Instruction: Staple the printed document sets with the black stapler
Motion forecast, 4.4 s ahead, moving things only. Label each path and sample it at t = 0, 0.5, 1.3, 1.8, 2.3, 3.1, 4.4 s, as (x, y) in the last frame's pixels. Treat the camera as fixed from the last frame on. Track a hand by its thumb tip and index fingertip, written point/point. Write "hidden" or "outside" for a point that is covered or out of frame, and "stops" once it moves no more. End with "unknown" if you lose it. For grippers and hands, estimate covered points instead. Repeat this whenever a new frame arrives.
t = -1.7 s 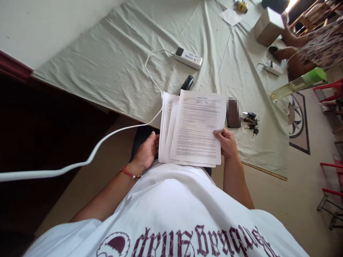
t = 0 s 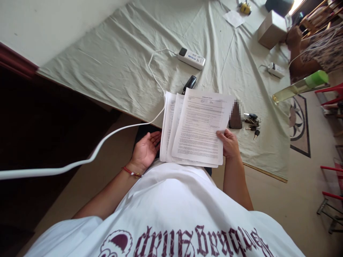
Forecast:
stack of printed documents: (198, 128) (197, 128) (193, 130) (192, 130) (191, 131) (192, 131) (196, 129)
left hand: (151, 132)/(157, 134) (158, 134)/(159, 138) (167, 140)/(161, 141) (164, 137)/(160, 138) (166, 140)/(164, 140) (166, 144)/(166, 140) (165, 140)/(166, 137)

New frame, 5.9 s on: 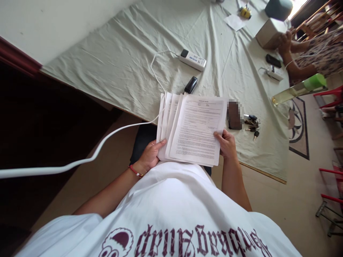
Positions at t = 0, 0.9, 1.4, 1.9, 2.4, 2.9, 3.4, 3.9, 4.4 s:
stack of printed documents: (193, 130) (193, 129) (194, 130) (192, 130) (191, 131) (190, 131) (188, 130) stops
left hand: (168, 140)/(169, 138) (169, 141)/(170, 137) (167, 140)/(169, 137) (170, 142)/(171, 138) (168, 141)/(169, 139) (167, 140)/(169, 139) (167, 139)/(170, 137) (173, 147)/(174, 141) (174, 148)/(175, 142)

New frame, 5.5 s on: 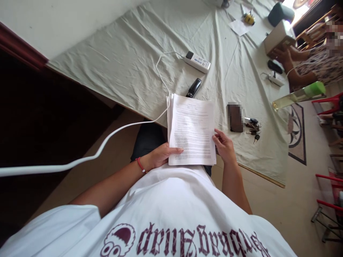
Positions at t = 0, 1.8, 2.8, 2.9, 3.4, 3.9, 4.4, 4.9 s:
stack of printed documents: (192, 131) (226, 97) (223, 92) (225, 84) (198, 119) (198, 124) (200, 122) (205, 127)
left hand: (186, 151)/(188, 146) (203, 101)/(198, 82) (189, 118)/(187, 109) (190, 117)/(188, 109) (184, 123)/(187, 129) (180, 98)/(179, 100) (183, 87)/(182, 86) (178, 91)/(177, 97)
right hand: (213, 136)/(212, 131) (224, 109)/(226, 101) (211, 115)/(212, 102) (211, 115)/(213, 102) (212, 112)/(206, 115) (210, 118)/(204, 124) (212, 116)/(205, 123) (216, 119)/(210, 124)

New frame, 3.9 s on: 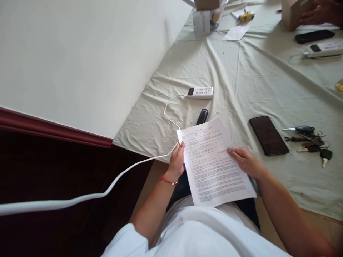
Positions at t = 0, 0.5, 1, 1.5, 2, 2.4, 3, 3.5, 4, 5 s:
stack of printed documents: (213, 161) (215, 159) (223, 162) (225, 157) (222, 156) (221, 157) (222, 163) (219, 165) (218, 164) (214, 167)
left hand: (186, 141)/(188, 139) (186, 130)/(188, 125) (184, 134)/(187, 136) (191, 130)/(191, 136) (194, 132)/(191, 137) (194, 133)/(192, 138) (194, 135)/(192, 139) (194, 135)/(194, 138) (200, 135)/(195, 139) (190, 146)/(187, 147)
right hand: (226, 150)/(223, 157) (226, 149)/(223, 156) (234, 150)/(230, 155) (236, 146)/(231, 151) (234, 148)/(230, 154) (237, 148)/(235, 148) (188, 105)/(190, 98) (182, 112)/(182, 105) (182, 110)/(184, 107) (220, 125)/(217, 123)

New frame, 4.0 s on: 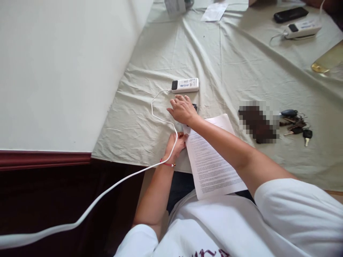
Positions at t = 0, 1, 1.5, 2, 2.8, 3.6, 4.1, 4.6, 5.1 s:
stack of printed documents: (214, 160) (212, 165) (210, 151) (208, 146) (206, 143) (203, 143) stops
black stapler: (191, 114) (194, 105) stops
left hand: (192, 133)/(187, 138) (183, 148)/(180, 149) (183, 139)/(181, 145) unknown
right hand: (168, 107)/(170, 103) (212, 120)/(208, 118) (215, 121)/(214, 121) (219, 116)/(215, 116) (219, 119)/(215, 116) (217, 120)/(213, 119) stops

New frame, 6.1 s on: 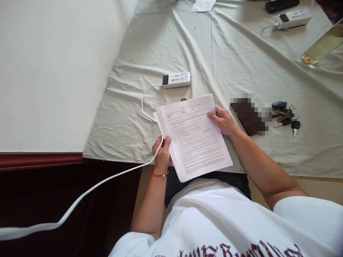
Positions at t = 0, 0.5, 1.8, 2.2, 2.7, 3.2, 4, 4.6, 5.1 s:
left hand: (170, 138)/(169, 138) (168, 140)/(167, 139) (168, 137)/(166, 135) (169, 137)/(169, 135) (171, 138)/(166, 139) (168, 139)/(162, 139) (169, 139)/(165, 137) (171, 138)/(167, 140) (167, 138)/(164, 140)
right hand: (208, 114)/(205, 113) (208, 114)/(205, 112) (209, 113)/(207, 109) (209, 113)/(207, 110) (209, 112)/(210, 109) stops

